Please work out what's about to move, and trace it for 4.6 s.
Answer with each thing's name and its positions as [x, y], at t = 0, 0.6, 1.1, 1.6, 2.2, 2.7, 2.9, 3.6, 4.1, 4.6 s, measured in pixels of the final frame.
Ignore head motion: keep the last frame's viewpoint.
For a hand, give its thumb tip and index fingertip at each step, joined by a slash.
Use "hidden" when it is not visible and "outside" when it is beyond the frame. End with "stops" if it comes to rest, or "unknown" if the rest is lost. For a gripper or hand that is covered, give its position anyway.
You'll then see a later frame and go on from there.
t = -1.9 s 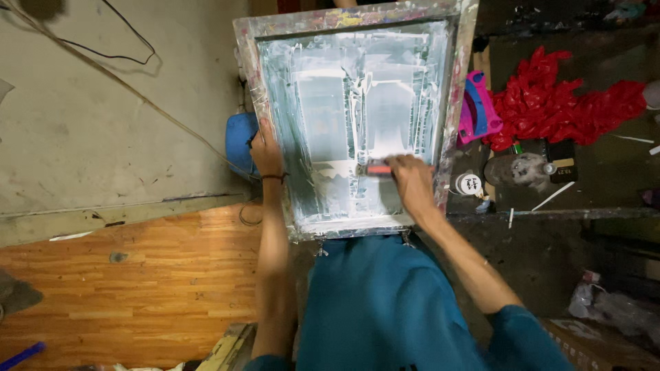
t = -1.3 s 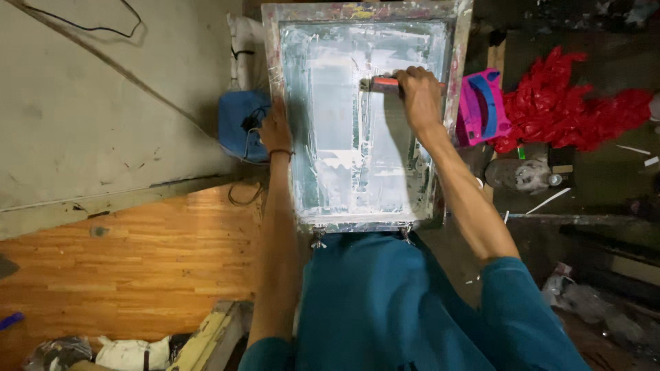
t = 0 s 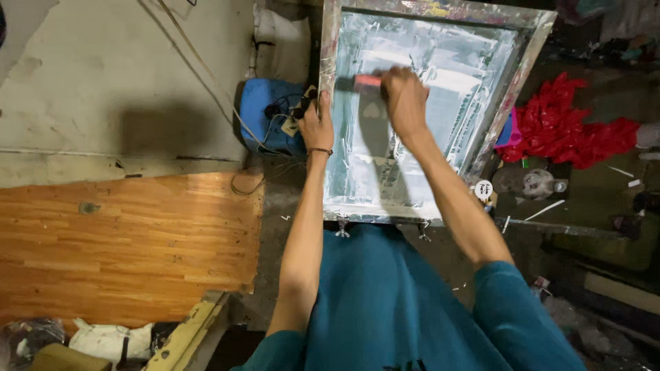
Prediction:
paint-stained screen printing frame: [410, 118] [405, 114] [388, 123] [405, 118] [406, 99] [389, 91] [388, 93] [397, 120] [401, 127] [399, 120]
squeegee with red-striped handle: [388, 82] [390, 78] [364, 120] [395, 182] [417, 210] [432, 201] [442, 195] [413, 212] [411, 196] [388, 161]
left hand: [324, 92]/[325, 97] [324, 90]/[327, 100] [318, 92]/[317, 109] [321, 91]/[322, 105] [322, 89]/[313, 88] [303, 89]/[304, 99] [311, 86]/[309, 92] [312, 92]/[312, 117] [317, 94]/[323, 104] [321, 93]/[323, 100]
right hand: [383, 82]/[380, 85] [391, 83]/[387, 81] [368, 118]/[365, 119] [389, 190]/[392, 171] [405, 212]/[414, 197] [422, 202]/[437, 197] [430, 200]/[443, 192] [408, 212]/[403, 206] [411, 203]/[403, 190] [390, 164]/[381, 148]

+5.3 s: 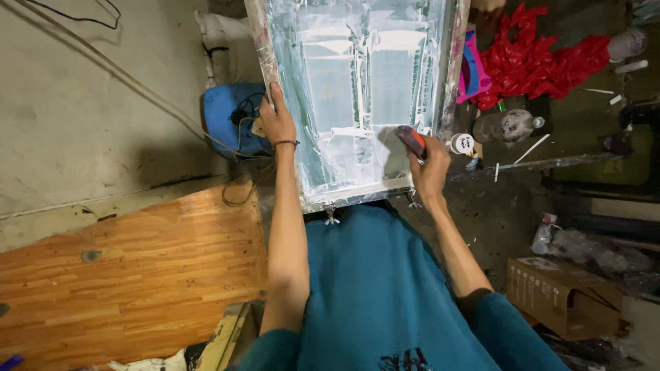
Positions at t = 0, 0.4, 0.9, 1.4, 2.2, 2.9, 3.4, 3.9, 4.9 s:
paint-stained screen printing frame: [359, 88] [358, 92] [361, 94] [361, 89] [363, 91] [356, 93] [349, 103] [363, 86] [350, 98]
squeegee with red-striped handle: [412, 141] [414, 184] [417, 151] [403, 132] [417, 36] [400, 81] [383, 124] [341, 123] [328, 88]
left hand: [273, 84]/[280, 95] [271, 86]/[279, 94] [272, 85]/[280, 93] [272, 87]/[276, 92] [272, 91]/[273, 87] [271, 86]/[273, 93] [275, 85]/[279, 105] [272, 85]/[279, 99] [275, 87]/[283, 112]
right hand: [410, 154]/[415, 138] [409, 182]/[403, 179] [408, 154]/[399, 147] [400, 135]/[389, 124] [409, 38]/[407, 17] [392, 81]/[388, 79] [380, 119]/[369, 117] [329, 119]/[327, 121] [326, 87]/[323, 90]

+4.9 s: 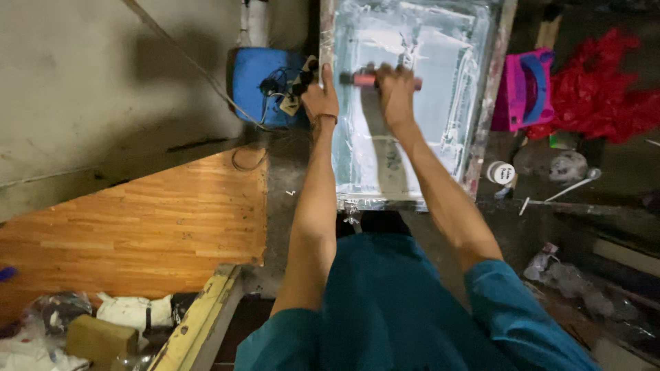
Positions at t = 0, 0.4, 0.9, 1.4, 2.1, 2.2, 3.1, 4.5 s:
paint-stained screen printing frame: [405, 98] [425, 95] [438, 102] [436, 98] [430, 99] [430, 100] [443, 101] [430, 100]
squeegee with red-striped handle: [385, 80] [404, 161] [438, 194] [464, 190] [458, 171] [464, 161] [485, 81] [496, 62]
left hand: [328, 67]/[327, 94] [332, 68]/[326, 69] [318, 94]/[320, 84] [322, 89]/[325, 93] [322, 79]/[322, 79] [321, 79]/[322, 80] [329, 80]/[333, 88] [328, 83]/[330, 86]
right hand: [383, 79]/[378, 81] [399, 170]/[393, 153] [433, 205]/[444, 191] [452, 196]/[465, 191] [447, 181]/[458, 172] [453, 168]/[465, 159] [464, 101]/[482, 91] [493, 69]/[498, 43]

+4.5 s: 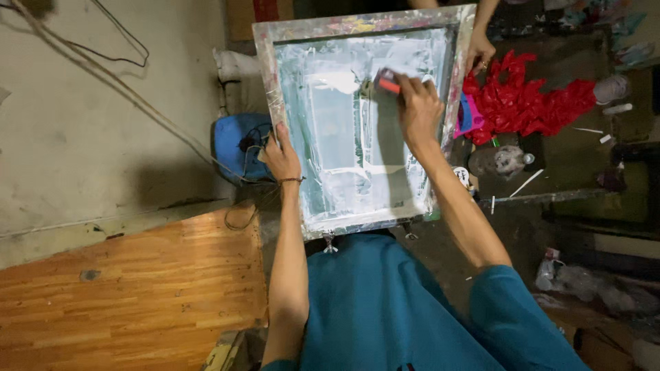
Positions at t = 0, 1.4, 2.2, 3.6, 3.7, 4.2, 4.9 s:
squeegee with red-striped handle: [402, 88] [388, 173] [392, 89] [340, 155] [343, 148] [334, 122] [390, 184]
right hand: [402, 93]/[398, 74] [389, 181]/[383, 170] [389, 95]/[383, 88] [332, 153]/[326, 152] [340, 150]/[333, 148] [331, 119]/[323, 120] [383, 195]/[383, 176]

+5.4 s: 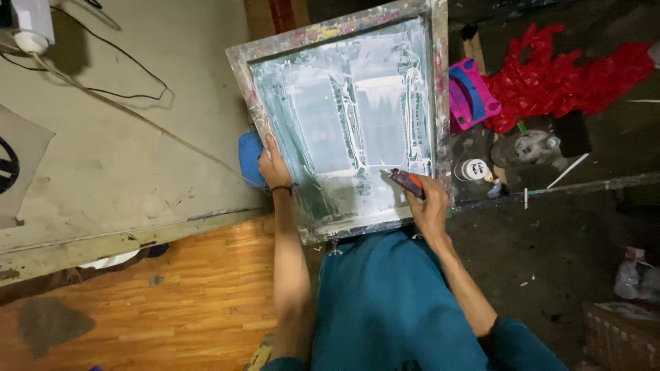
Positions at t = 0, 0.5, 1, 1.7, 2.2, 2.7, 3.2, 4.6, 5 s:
squeegee with red-striped handle: [407, 183] [409, 117] [386, 106] [390, 157] [392, 160] [393, 156] [392, 160] [394, 171] [393, 174]
right hand: [404, 192]/[409, 178] [405, 130]/[401, 113] [380, 108]/[372, 102] [388, 160]/[382, 150] [388, 165]/[383, 151] [392, 159]/[384, 143] [392, 161]/[382, 151] [390, 173]/[382, 168] [388, 173]/[381, 168]

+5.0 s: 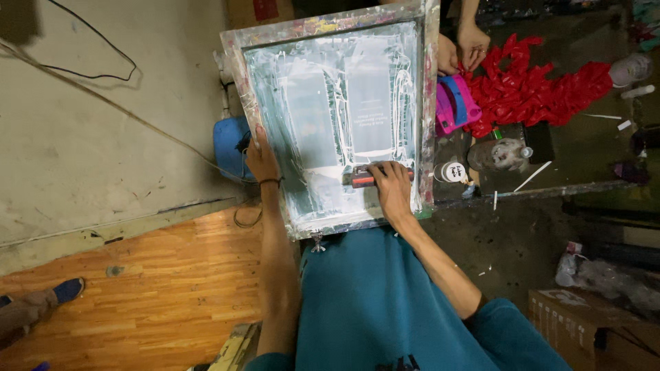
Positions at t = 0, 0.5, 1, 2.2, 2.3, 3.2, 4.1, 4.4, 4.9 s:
squeegee with red-striped handle: [381, 176] [380, 178] [381, 180] [386, 189] [386, 189] [380, 155] [365, 139] [363, 159] [323, 166]
left hand: [259, 129]/[259, 129] [257, 130]/[258, 126] [254, 129]/[258, 129] [247, 124]/[253, 131] [248, 123]/[254, 129] [253, 130]/[258, 131] [272, 134]/[277, 142] [263, 119]/[271, 133] [260, 128]/[269, 136]
right hand: [376, 175]/[369, 169] [377, 175]/[371, 166] [377, 180]/[372, 172] [381, 187]/[374, 179] [381, 187]/[375, 179] [373, 153]/[368, 154] [368, 136]/[359, 133] [360, 159]/[353, 156] [318, 166]/[316, 166]

